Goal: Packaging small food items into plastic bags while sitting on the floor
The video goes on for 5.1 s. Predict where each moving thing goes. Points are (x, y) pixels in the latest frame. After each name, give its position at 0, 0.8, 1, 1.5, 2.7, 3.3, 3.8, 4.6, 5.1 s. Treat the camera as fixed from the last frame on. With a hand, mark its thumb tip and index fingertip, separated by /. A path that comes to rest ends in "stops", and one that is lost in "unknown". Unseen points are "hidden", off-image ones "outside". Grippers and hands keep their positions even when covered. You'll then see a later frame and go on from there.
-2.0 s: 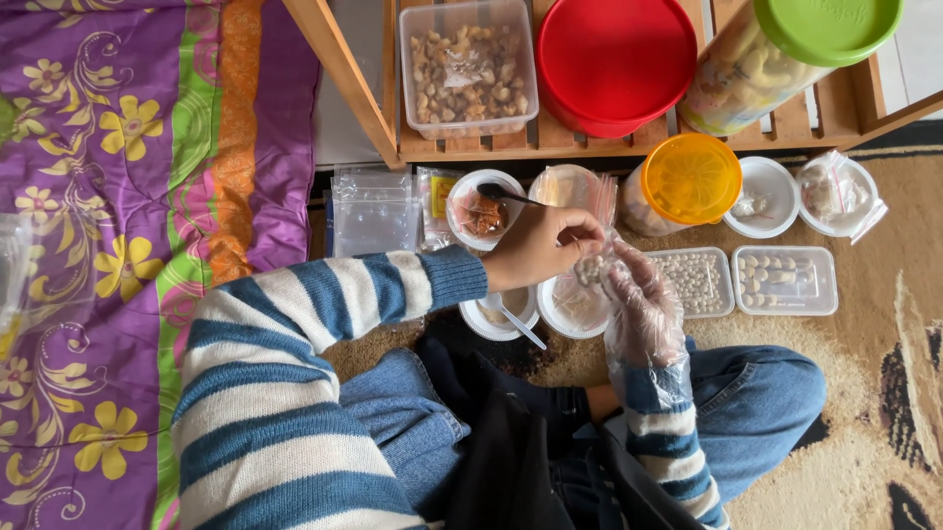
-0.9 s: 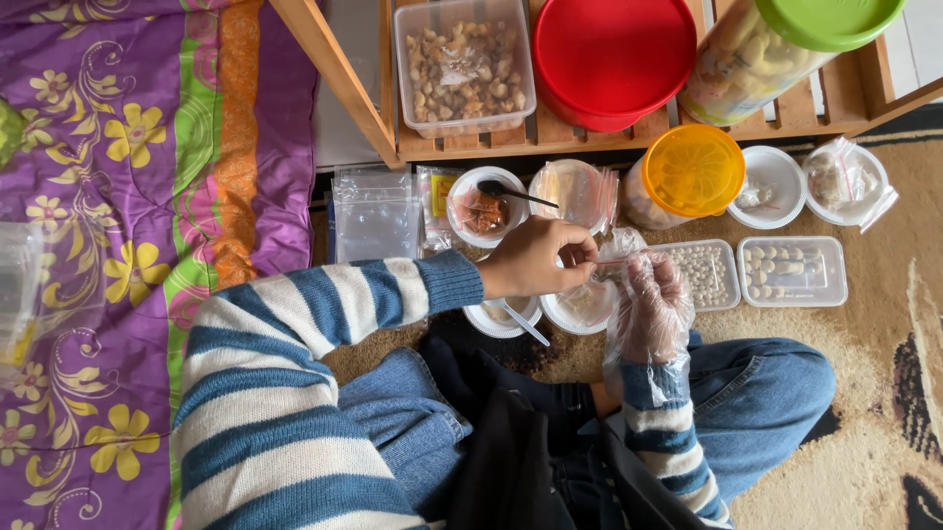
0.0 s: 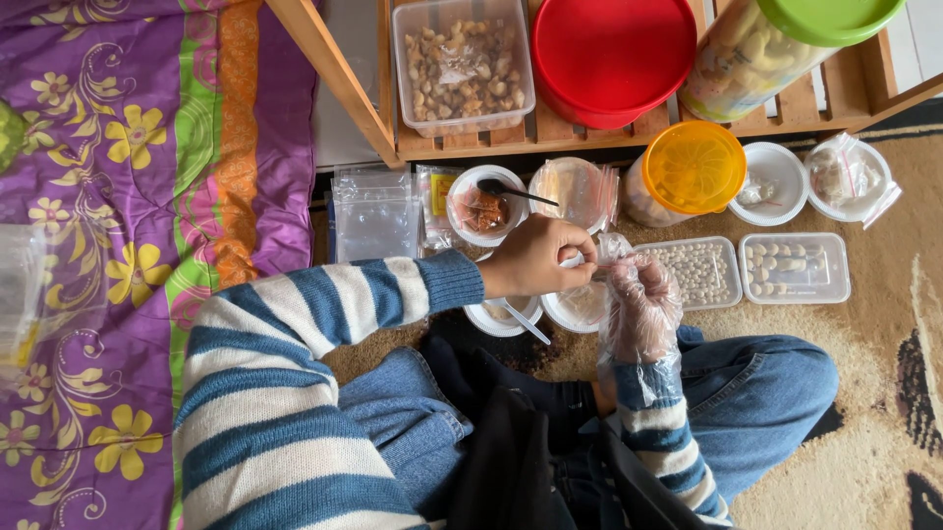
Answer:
small zip bag of white beads: (603, 261) (605, 261) (605, 262) (602, 259) (612, 275) (570, 295) stops
left hand: (588, 269)/(586, 268) (591, 273)/(596, 267) (592, 275)/(598, 271) (592, 274)/(594, 271) (586, 285)/(587, 283) (550, 260)/(564, 251) (534, 246)/(547, 240) (524, 231)/(534, 231) (455, 209)/(463, 205)
right hand: (613, 263)/(620, 265) (616, 264)/(621, 270) (608, 263)/(612, 270) (608, 263)/(615, 267) (609, 285)/(619, 286) (608, 290)/(615, 279) (622, 298)/(624, 287) (723, 283)/(711, 278) (718, 290)/(718, 290)

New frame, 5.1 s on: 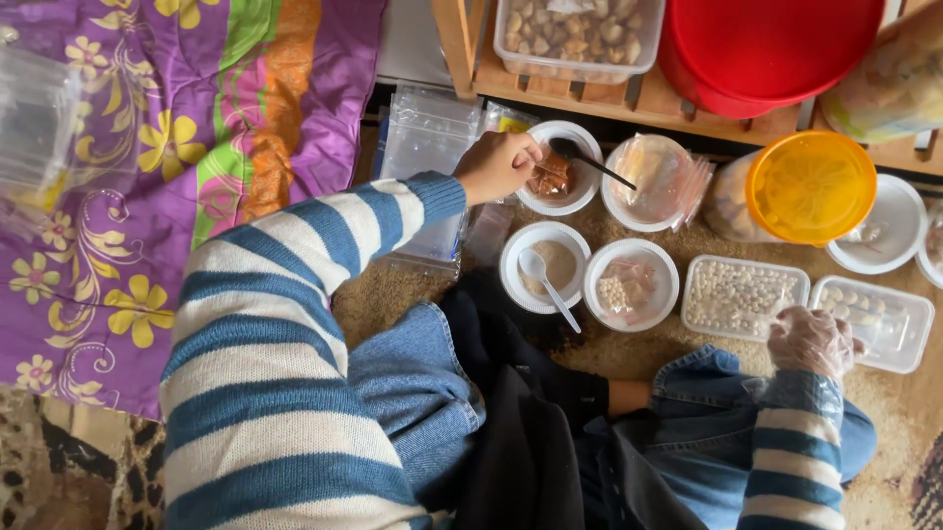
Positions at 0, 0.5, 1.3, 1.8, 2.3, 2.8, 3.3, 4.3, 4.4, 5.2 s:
small zip bag of red seasoning: hidden hidden (616, 137) (689, 190) (697, 244) (688, 239) (688, 255) (688, 259) (672, 267) (634, 275)
left hand: (527, 164)/(537, 162) (449, 158)/(450, 140) (585, 163)/(604, 141) (668, 223)/(666, 216) (683, 244)/(656, 240) (670, 261)/(660, 258) (678, 256)/(668, 252) (677, 270)/(661, 267) (671, 278)/(660, 275) (521, 215)/(531, 201)
right hand: (779, 323)/(776, 322) (635, 206)/(641, 194) (602, 149)/(605, 139) (687, 222)/(689, 213) (722, 255)/(729, 258) (694, 256)/(694, 261) (732, 261)/(733, 269) (801, 296)/(805, 295) (734, 296)/(769, 271) (681, 281)/(711, 266)

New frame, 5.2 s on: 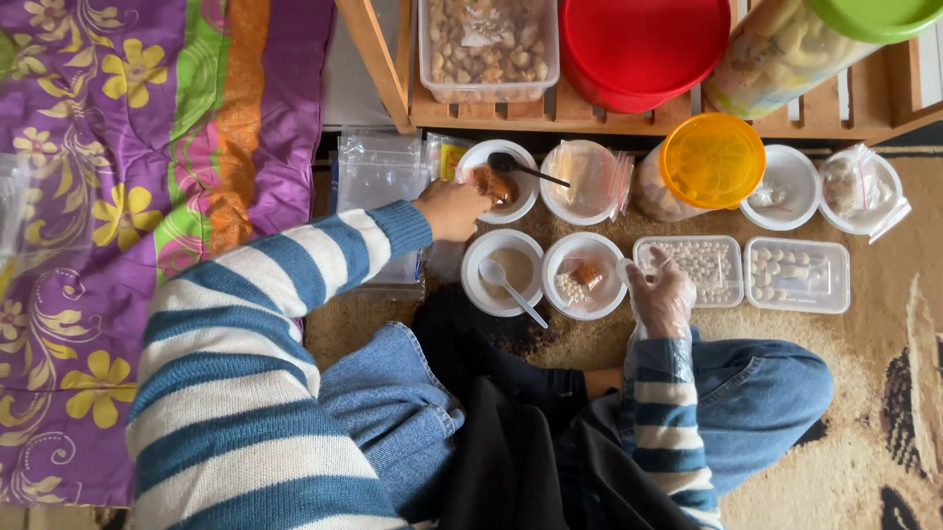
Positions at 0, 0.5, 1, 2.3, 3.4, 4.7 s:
left hand: (474, 230)/(482, 217) (438, 179)/(465, 166) (459, 65)/(464, 68) (461, 99)/(490, 81) (472, 183)/(520, 149) (576, 151)/(574, 156)
right hand: (629, 266)/(652, 248) (611, 207)/(621, 191) (586, 198)/(598, 164) (588, 185)/(611, 137) (627, 157)/(627, 157) (621, 177)/(631, 156)

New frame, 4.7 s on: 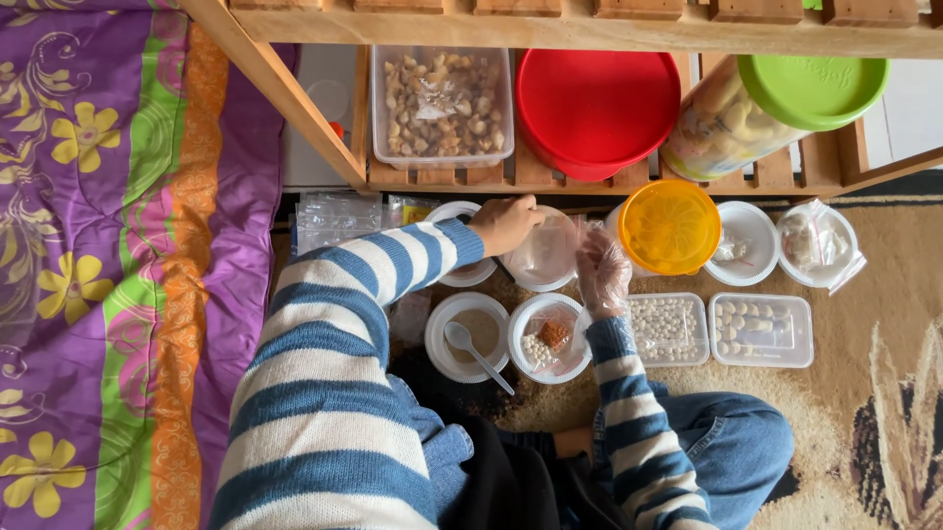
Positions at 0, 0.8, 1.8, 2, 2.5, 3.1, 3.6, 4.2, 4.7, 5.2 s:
small clear zip bag: (557, 244) (560, 247) (582, 264) (582, 288) (540, 310) (510, 318) (517, 327) (526, 342) (549, 325) (537, 290)
left hand: (533, 225)/(532, 230) (532, 249)/(527, 243) (567, 271)/(576, 250) (579, 306)/(584, 279) (535, 326)/(534, 300) (502, 330)/(508, 314) (512, 357)/(521, 310) (521, 392)/(552, 319) (547, 357)/(563, 298) (549, 324)/(551, 273)
right hand: (581, 247)/(590, 227) (580, 256)/(588, 241) (599, 266)/(624, 263) (587, 276)/(609, 275) (538, 303)/(556, 297) (509, 321)/(530, 304) (526, 324)/(538, 307) (546, 336)/(563, 312) (598, 324)/(603, 306) (675, 345)/(683, 330)

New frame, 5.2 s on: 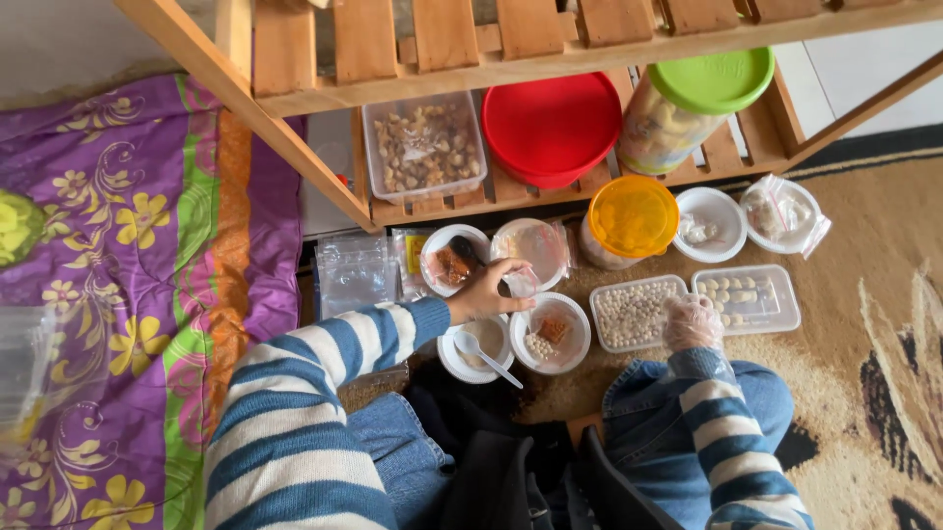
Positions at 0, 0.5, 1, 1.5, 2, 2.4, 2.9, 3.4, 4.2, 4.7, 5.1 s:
small clear zip bag: (520, 283) (536, 257) (527, 281) (451, 259) (456, 237) (460, 225) (477, 234) (487, 254) (486, 262) (448, 237) (349, 219)
clear plastic spoon: hidden hidden (655, 207) (539, 183) (485, 157) (499, 176) (525, 173) (529, 207) (509, 209) (494, 144) (521, 156)
left hand: (533, 309)/(530, 268) (543, 274)/(549, 226) (526, 235)/(589, 238) (456, 195)/(521, 211) (457, 177)/(539, 164) (481, 182)/(530, 188) (493, 220)/(549, 190) (504, 232)/(554, 211) (504, 224)/(561, 207) (458, 228)/(503, 212) (358, 185)/(386, 178)
right hand: (662, 322)/(668, 307) (681, 312)/(676, 313) (740, 217)/(719, 185) (592, 166)/(574, 162) (519, 121)/(518, 104) (529, 144)/(522, 138) (542, 141)/(538, 136) (557, 168)/(541, 168) (533, 201)/(513, 180) (588, 81)/(584, 92) (460, 202)/(458, 178)

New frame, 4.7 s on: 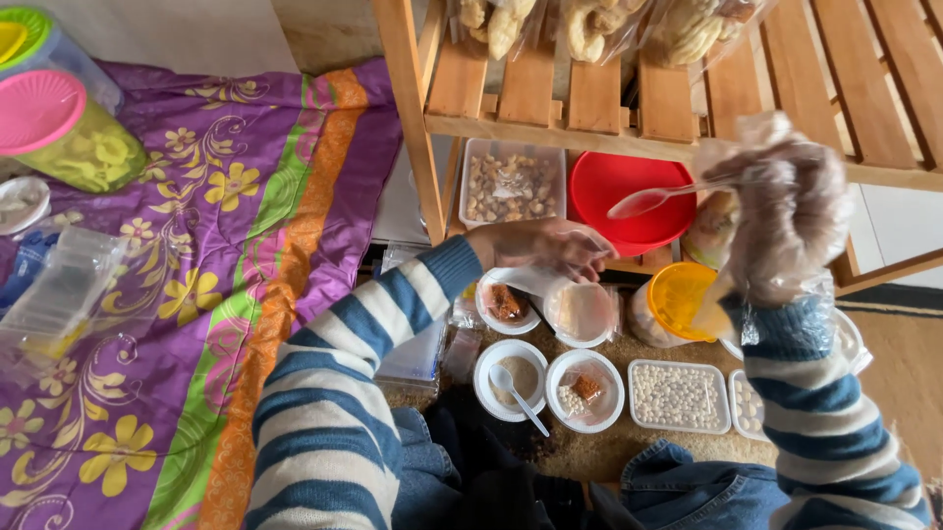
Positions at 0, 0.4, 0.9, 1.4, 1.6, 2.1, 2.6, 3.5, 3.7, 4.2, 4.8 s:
small clear zip bag: (564, 265) (467, 229) (470, 214) (468, 213) (468, 213) (459, 202) (455, 186) (447, 177) (448, 179) (470, 233) (489, 270)
clear plastic spoon: (666, 194) (630, 215) (612, 225) (612, 224) (612, 214) (685, 215) hidden hidden hidden (527, 178) (516, 236)
clear square container lid: (513, 183) (513, 183) (519, 189) (521, 192) (519, 188) (614, 186) (616, 175) stops
left hand: (587, 258)/(613, 256) (490, 202)/(506, 203) (474, 187)/(500, 186) (478, 186)/(503, 186) (478, 186)/(502, 186) (462, 175)/(491, 174) (454, 157)/(485, 157) (447, 150)/(477, 148) (447, 152)/(478, 151) (473, 192)/(504, 208) (507, 225)/(532, 246)
right hand: (774, 164)/(761, 172) (555, 241)/(555, 220) (557, 230)/(553, 230) (554, 227)/(558, 235) (556, 223)/(566, 227) (597, 223)/(605, 216) (535, 163)/(543, 164) (521, 180)/(521, 183) (523, 176)/(521, 181) (567, 156)/(570, 164) (547, 212)/(552, 214)

